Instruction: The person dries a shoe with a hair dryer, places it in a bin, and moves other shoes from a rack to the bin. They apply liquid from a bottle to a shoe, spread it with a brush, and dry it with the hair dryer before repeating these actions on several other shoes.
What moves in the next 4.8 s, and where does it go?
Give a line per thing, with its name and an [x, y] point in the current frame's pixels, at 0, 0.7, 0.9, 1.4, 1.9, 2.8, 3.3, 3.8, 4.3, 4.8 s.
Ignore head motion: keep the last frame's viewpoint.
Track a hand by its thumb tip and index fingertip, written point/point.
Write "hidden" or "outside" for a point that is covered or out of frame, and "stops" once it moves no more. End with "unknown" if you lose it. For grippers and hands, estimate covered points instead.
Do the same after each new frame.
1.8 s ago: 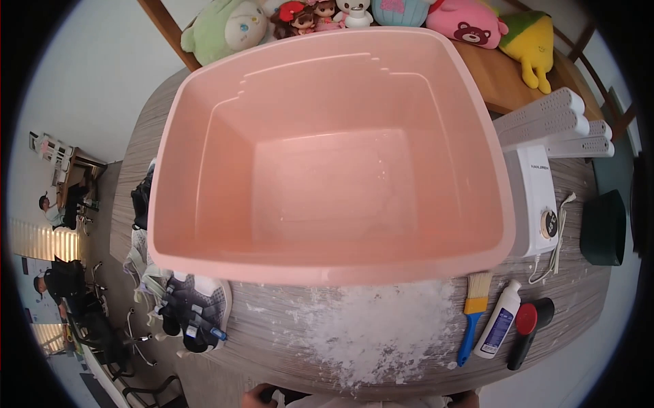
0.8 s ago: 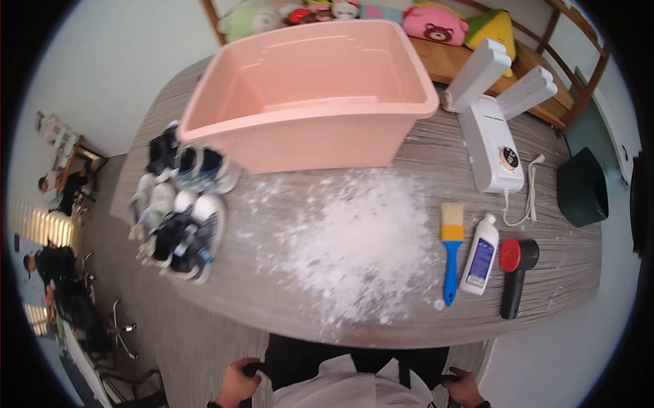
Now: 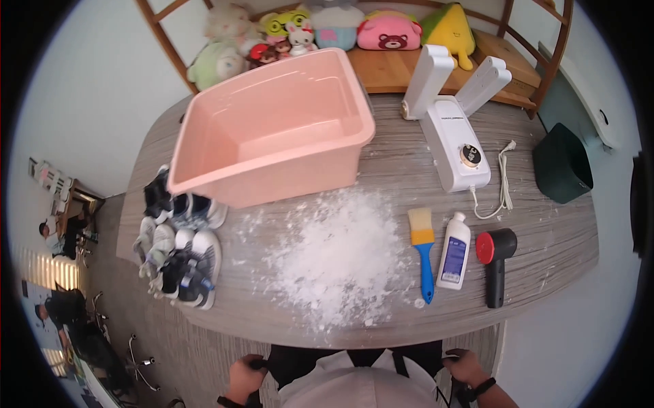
black sneaker with white toe and straps: [199, 269] [200, 274] [244, 295] [340, 236] [340, 231] [335, 233] [333, 235] [335, 239] [333, 248] [335, 251]
blue and yellow paintbrush: [424, 252] [425, 249] [423, 252] [411, 259] [407, 246] [388, 283] [399, 248] [389, 244] [404, 237] [409, 240]
left hand: [265, 368]/[261, 357] [201, 310]/[194, 300] [237, 344]/[228, 336] [313, 274]/[310, 262] [311, 268]/[314, 258] [307, 274]/[321, 263] [314, 280]/[317, 266] [317, 284]/[311, 269] [313, 279]/[302, 272] [313, 277]/[300, 270]
right hand: [444, 362]/[448, 356] [420, 289]/[431, 275] [417, 283]/[427, 260] [412, 284]/[398, 266] [397, 233]/[395, 243] [370, 283]/[370, 279] [392, 243]/[386, 247] [383, 233]/[378, 245] [400, 223]/[395, 236] [401, 227]/[396, 237]

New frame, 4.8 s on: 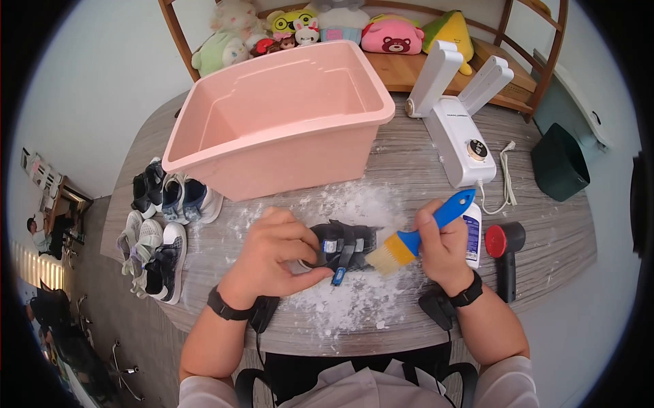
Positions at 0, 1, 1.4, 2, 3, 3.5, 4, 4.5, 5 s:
black sneaker with white toe and straps: [343, 246] [348, 236] [357, 235] [362, 242] [356, 241] [354, 238] [356, 239] [356, 244] [355, 246]
blue and yellow paintbrush: [421, 234] [416, 232] [430, 222] [437, 223] [431, 232] [428, 235] [428, 233] [426, 238] [426, 239]
left hand: [322, 273]/[308, 265] [324, 260]/[315, 250] [350, 248]/[347, 230] [337, 251]/[351, 249] [329, 246]/[352, 233] [334, 249]/[358, 221] [334, 247]/[357, 223] [326, 250]/[347, 237] [325, 251]/[345, 238]
right hand: [421, 213]/[414, 225] [415, 213]/[410, 228] [421, 207]/[416, 220] [435, 203]/[428, 214] [427, 212]/[422, 228] [418, 220]/[416, 233] [421, 215]/[417, 233] stops

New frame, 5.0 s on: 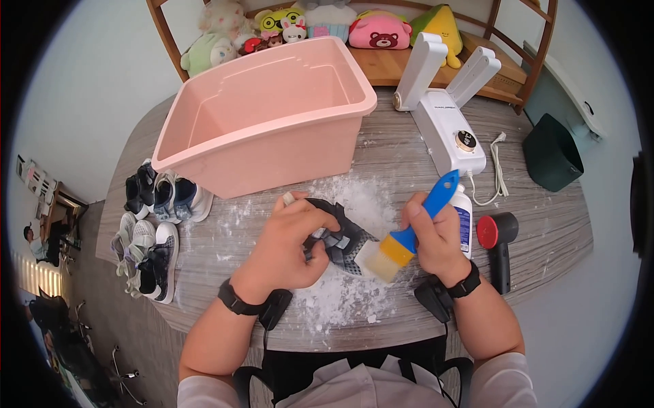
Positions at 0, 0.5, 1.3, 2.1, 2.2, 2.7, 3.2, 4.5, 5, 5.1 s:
left hand: [312, 244]/[331, 231] [313, 245]/[332, 232] [312, 246]/[332, 234] [312, 246]/[332, 234] [312, 245]/[331, 232] [319, 248]/[339, 227] [322, 245]/[341, 227] [322, 226]/[328, 215] [334, 235]/[329, 219] [335, 233]/[331, 220]
right hand: [409, 204]/[403, 224] [408, 205]/[404, 226] [415, 195]/[409, 220] [414, 196]/[410, 218] [415, 197]/[410, 221] [414, 197]/[409, 219] [418, 197]/[412, 221] [407, 202]/[402, 229] [400, 213]/[396, 240] [398, 210]/[396, 237]

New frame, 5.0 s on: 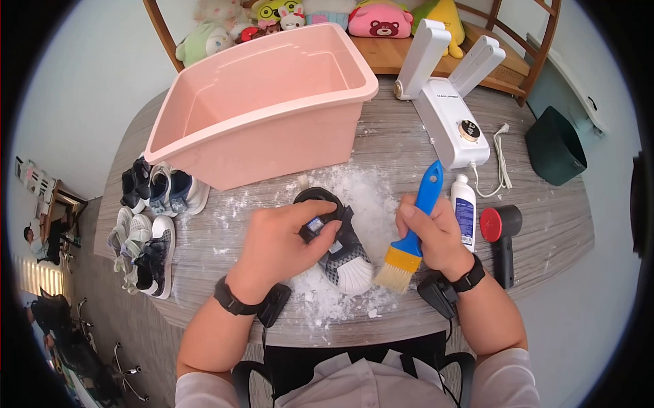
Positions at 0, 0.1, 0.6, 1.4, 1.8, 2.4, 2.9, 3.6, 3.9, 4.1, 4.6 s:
blue and yellow paintbrush: [413, 233] [407, 224] [407, 234] [402, 221] [407, 224] [410, 233] [395, 232] [398, 220] [393, 225] [394, 230] [404, 229]
left hand: [334, 227]/[329, 210] [334, 225]/[330, 211] [330, 220]/[329, 209] [328, 219]/[318, 221] [319, 216]/[305, 229] [315, 219]/[299, 230] [317, 215]/[296, 229] [325, 222]/[299, 231] [331, 221]/[299, 231] [327, 220]/[298, 231] [325, 218]/[297, 229]
right hand: [402, 204]/[398, 232] [401, 201]/[399, 229] [394, 205]/[394, 233] [399, 196]/[396, 226] [403, 196]/[398, 227] [403, 206]/[396, 232] [391, 207]/[387, 228] [392, 196]/[389, 221] [389, 200]/[385, 221] [392, 199]/[387, 221] [396, 197]/[395, 222]

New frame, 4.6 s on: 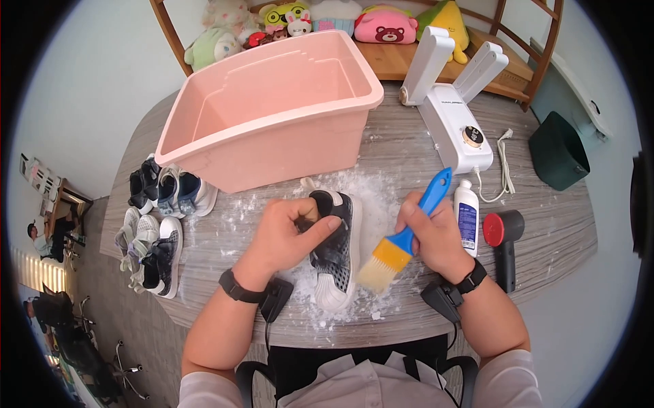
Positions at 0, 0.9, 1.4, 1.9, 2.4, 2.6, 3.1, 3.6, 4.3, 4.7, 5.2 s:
black sneaker with white toe and straps: [334, 249] [334, 249] [335, 249] [336, 250] [338, 250] [337, 251] [340, 250] stops
blue and yellow paintbrush: [408, 234] [404, 238] [397, 236] [397, 243] [404, 230] [396, 236] [398, 240] [404, 221] [405, 220] [411, 212] [408, 213]
right hand: [400, 202]/[399, 226] [393, 211]/[394, 235] [383, 215]/[387, 236] [390, 214]/[391, 235] [394, 207]/[395, 227] [388, 213]/[388, 233] [392, 215]/[392, 230] [408, 186]/[406, 214] [398, 190]/[403, 212] [403, 190]/[412, 209] [398, 191]/[408, 210]

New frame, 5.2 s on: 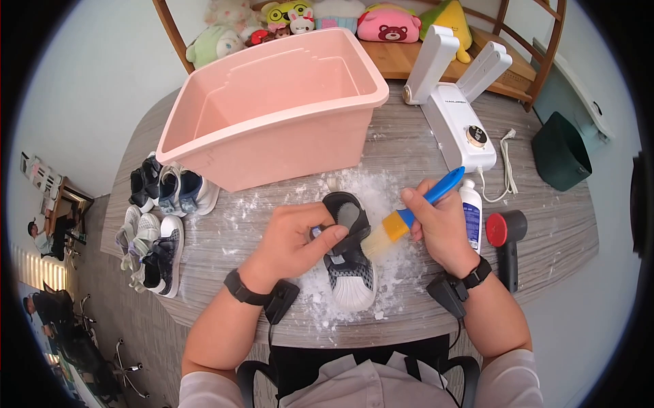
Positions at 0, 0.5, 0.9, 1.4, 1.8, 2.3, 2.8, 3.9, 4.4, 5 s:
black sneaker with white toe and straps: [348, 251] [347, 251] [344, 254] [342, 258] [343, 263] [340, 267] [348, 266] [343, 246] [340, 235] [334, 229]
blue and yellow paintbrush: [412, 212] [410, 218] [412, 218] [420, 211] [424, 207] [415, 221] [433, 201] [431, 211] [411, 242] [432, 212]
left hand: [342, 232]/[328, 234] [340, 231]/[327, 234] [339, 231]/[323, 237] [341, 251]/[326, 244] [339, 256]/[320, 247] [344, 260]/[320, 250] [351, 267]/[340, 253] [338, 270]/[345, 274] [361, 270]/[347, 263] [350, 248]/[336, 246]
right hand: [402, 190]/[412, 209] [398, 197]/[410, 215] [404, 190]/[409, 210] [423, 185]/[416, 199] [437, 173]/[426, 189] [423, 183]/[413, 206] [442, 167]/[432, 194] [427, 178]/[425, 208] [390, 226]/[393, 245] [431, 184]/[422, 208]

